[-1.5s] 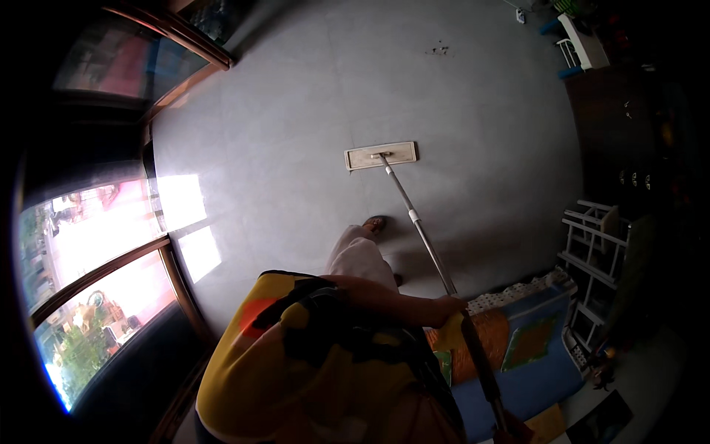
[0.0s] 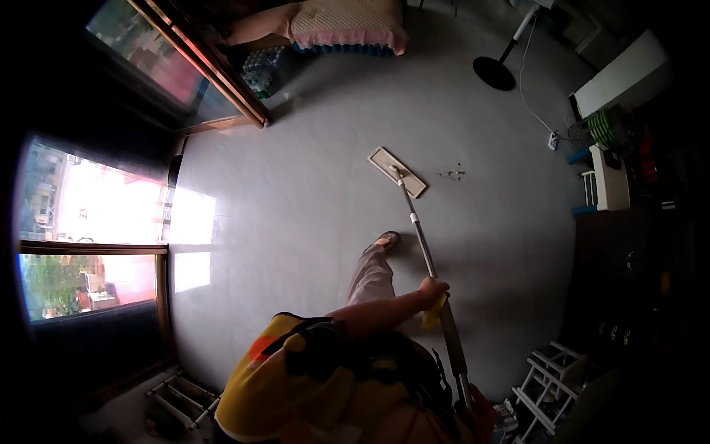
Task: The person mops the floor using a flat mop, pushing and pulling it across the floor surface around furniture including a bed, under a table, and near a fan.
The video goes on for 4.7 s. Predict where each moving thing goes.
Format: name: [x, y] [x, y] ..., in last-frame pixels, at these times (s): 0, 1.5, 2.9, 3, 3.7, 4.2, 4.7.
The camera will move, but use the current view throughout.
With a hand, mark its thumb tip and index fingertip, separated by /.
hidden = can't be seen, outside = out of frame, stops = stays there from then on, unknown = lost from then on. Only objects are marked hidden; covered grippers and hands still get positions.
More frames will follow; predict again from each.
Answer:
flat mop: [422, 240] [360, 173] [485, 207] [491, 226] [508, 257] [500, 131] [491, 65]
yellow cloth: [434, 312] [400, 228] [482, 267] [491, 285] [507, 318] [496, 189] [494, 156]
left hand: [448, 289]/[447, 287] [396, 203]/[396, 207] [499, 244]/[491, 248] [504, 261]/[497, 266] [522, 296]/[518, 300] [508, 157]/[506, 171] [495, 121]/[496, 137]
right hand: [463, 405]/[472, 385] [487, 236]/[477, 226] [530, 350]/[526, 331] [536, 376]/[536, 354] [556, 399]/[564, 387] [553, 220]/[551, 206] [508, 109]/[506, 104]

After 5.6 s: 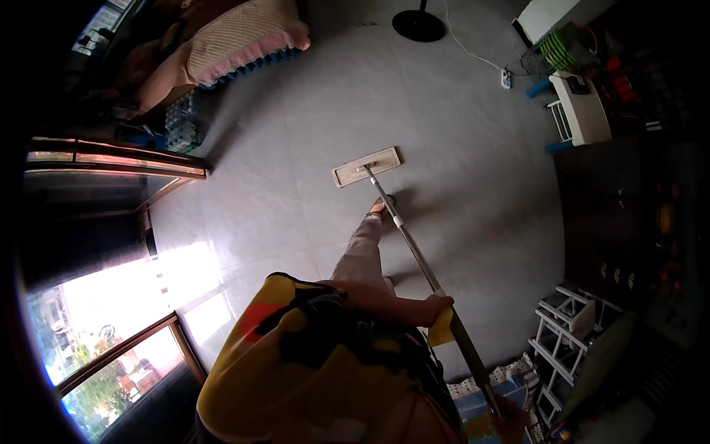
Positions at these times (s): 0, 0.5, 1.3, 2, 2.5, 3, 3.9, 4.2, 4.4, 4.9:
flat mop: [417, 254] [399, 167] [415, 164] [423, 338] [452, 232] [432, 120] [568, 153] [578, 133] [581, 118] [588, 101]
yellow cloth: [442, 326] [420, 239] [390, 179] [396, 389] [433, 276] [414, 145] [555, 200] [565, 176] [568, 159] [572, 137]
left hand: [454, 299]/[450, 305] [429, 206]/[426, 213] [410, 150]/[409, 161] [420, 375]/[415, 377] [452, 259]/[447, 263] [423, 126]/[425, 130] [565, 184]/[563, 188] [574, 165]/[572, 169] [576, 147]/[575, 151] [578, 123]/[575, 128]
right hand: [494, 411]/[501, 394] [458, 318]/[464, 302] [455, 323]/[464, 302] outside [444, 421]/[454, 410] [475, 225]/[479, 208] [624, 276]/[625, 266] [628, 222]/[630, 214] [629, 185]/[631, 178] [639, 123]/[637, 115]

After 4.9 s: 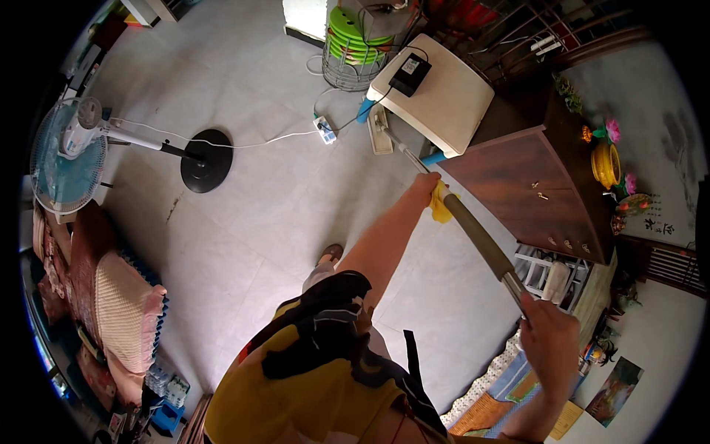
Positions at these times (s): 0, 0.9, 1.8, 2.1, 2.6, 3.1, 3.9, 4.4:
flat mop: [438, 186] [444, 236] [447, 232] [451, 218] [427, 228] [411, 206] [392, 170] [383, 241]
yellow cloth: [440, 203] [457, 278] [455, 278] [460, 263] [443, 273] [441, 246] [414, 194] [405, 271]
left hand: [439, 173]/[439, 179] [462, 243]/[458, 250] [468, 251]/[460, 253] [470, 242]/[461, 242] [450, 238]/[447, 245] [447, 213]/[448, 221] [408, 159]/[412, 166] [405, 231]/[409, 239]
right hand: [529, 318]/[528, 300] [546, 408]/[551, 389] [528, 402]/[531, 384] [528, 385]/[531, 365] [542, 401]/[546, 381] [557, 383]/[560, 353] [525, 317]/[518, 287] [564, 414]/[563, 390]

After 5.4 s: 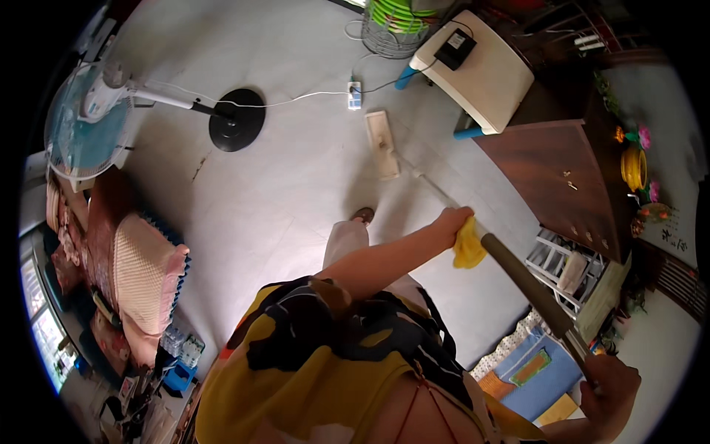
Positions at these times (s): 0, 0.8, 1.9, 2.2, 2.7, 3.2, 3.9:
flat mop: [460, 213] [399, 164] [312, 239] [374, 269] [460, 283] [377, 301] [226, 277]
yellow cloth: [467, 245] [418, 181] [331, 240] [388, 260] [469, 275] [411, 287] [263, 264]
left hand: [472, 208]/[471, 215] [410, 143]/[414, 150] [317, 210]/[323, 213] [378, 236]/[380, 236] [475, 249]/[475, 253] [407, 260]/[408, 261] [247, 243]/[253, 244]
right hand: [588, 387]/[592, 366] [565, 309]/[567, 282] [468, 323]/[452, 309] [516, 385]/[517, 378] [515, 413]/[518, 408] [477, 433]/[475, 429] [298, 366]/[294, 353]

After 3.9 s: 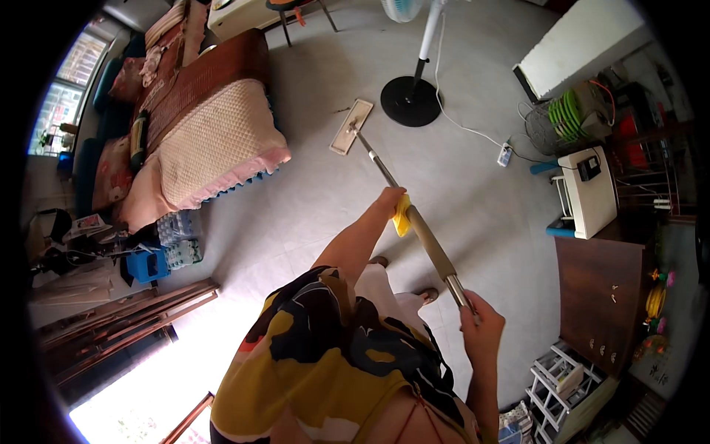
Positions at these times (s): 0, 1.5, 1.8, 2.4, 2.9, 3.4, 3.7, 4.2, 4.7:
flat mop: [397, 191] [384, 289] [377, 268] [344, 132] [349, 59] [362, 26] [366, 40] [321, 62] [292, 36]
yellow cloth: [402, 215] [413, 328] [410, 316] [376, 186] [367, 109] [380, 65] [395, 73] [349, 94] [307, 62]
left hand: [407, 187]/[407, 193] [422, 303]/[421, 304] [417, 284]/[415, 288] [383, 152]/[383, 160] [378, 83]/[375, 90] [383, 43]/[379, 54] [396, 57]/[395, 63] [350, 80]/[350, 84] [308, 50]/[308, 52]
right hand: [466, 306]/[468, 291] [440, 413]/[443, 394] [436, 408]/[437, 387] [367, 224]/[372, 209] [351, 101]/[355, 94] [390, 45]/[381, 42] [487, 11]/[475, 5] [439, 18]/[441, 25] [340, 18]/[343, 28]

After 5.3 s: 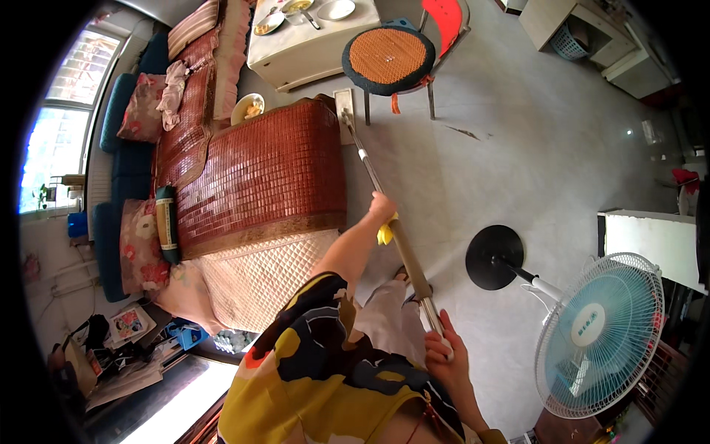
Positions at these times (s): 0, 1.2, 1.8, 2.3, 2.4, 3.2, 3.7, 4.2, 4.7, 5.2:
flat mop: [382, 198] [380, 103] [356, 117] [367, 125] [370, 126] [377, 190] [413, 248] [439, 210] [443, 152] [433, 180]
yellow cloth: [385, 233] [393, 140] [362, 160] [379, 180] [383, 182] [377, 234] [420, 291] [442, 248] [455, 187] [436, 229]
left hand: [391, 203]/[380, 198] [384, 115]/[390, 120] [368, 132]/[357, 135] [385, 150]/[363, 144] [390, 153]/[367, 145] [384, 204]/[373, 200] [424, 257]/[414, 257] [455, 219]/[449, 224] [449, 153]/[449, 161] [444, 196]/[437, 198]
right hand: [449, 332]/[446, 311] [498, 141]/[484, 116] [421, 188]/[426, 182] [451, 237]/[440, 231] [458, 244]/[446, 238] [434, 349]/[419, 342] [497, 416]/[496, 406] [482, 404]/[496, 387] [573, 288]/[576, 265] [516, 342]/[519, 331]

